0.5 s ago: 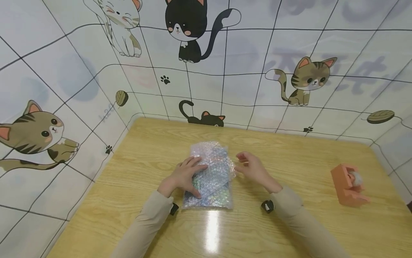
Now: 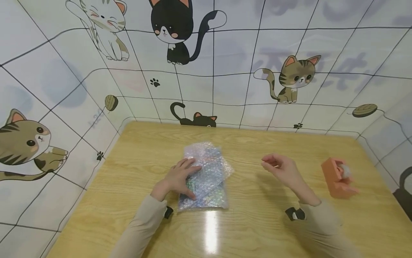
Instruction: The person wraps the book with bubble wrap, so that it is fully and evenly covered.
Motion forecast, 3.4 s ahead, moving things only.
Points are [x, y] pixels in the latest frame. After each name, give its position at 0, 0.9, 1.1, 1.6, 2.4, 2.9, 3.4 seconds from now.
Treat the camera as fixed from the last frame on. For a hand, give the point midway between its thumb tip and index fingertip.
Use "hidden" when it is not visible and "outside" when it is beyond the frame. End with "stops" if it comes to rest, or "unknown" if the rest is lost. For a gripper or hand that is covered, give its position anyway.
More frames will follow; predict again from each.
right hand: [265, 162] [364, 177] [362, 178] unknown

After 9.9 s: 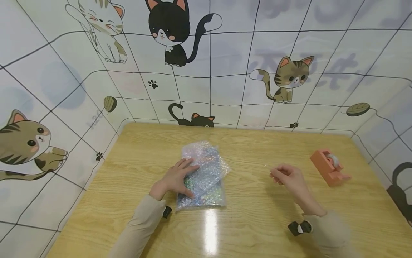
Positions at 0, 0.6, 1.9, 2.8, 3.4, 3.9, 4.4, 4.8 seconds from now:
strip of clear tape: [268, 168] [226, 169] [207, 178] [208, 185] [210, 189] hidden hidden hidden
right hand: [274, 171] [231, 174] [213, 186] [214, 194] [217, 196] [218, 198] [213, 196] [213, 196]

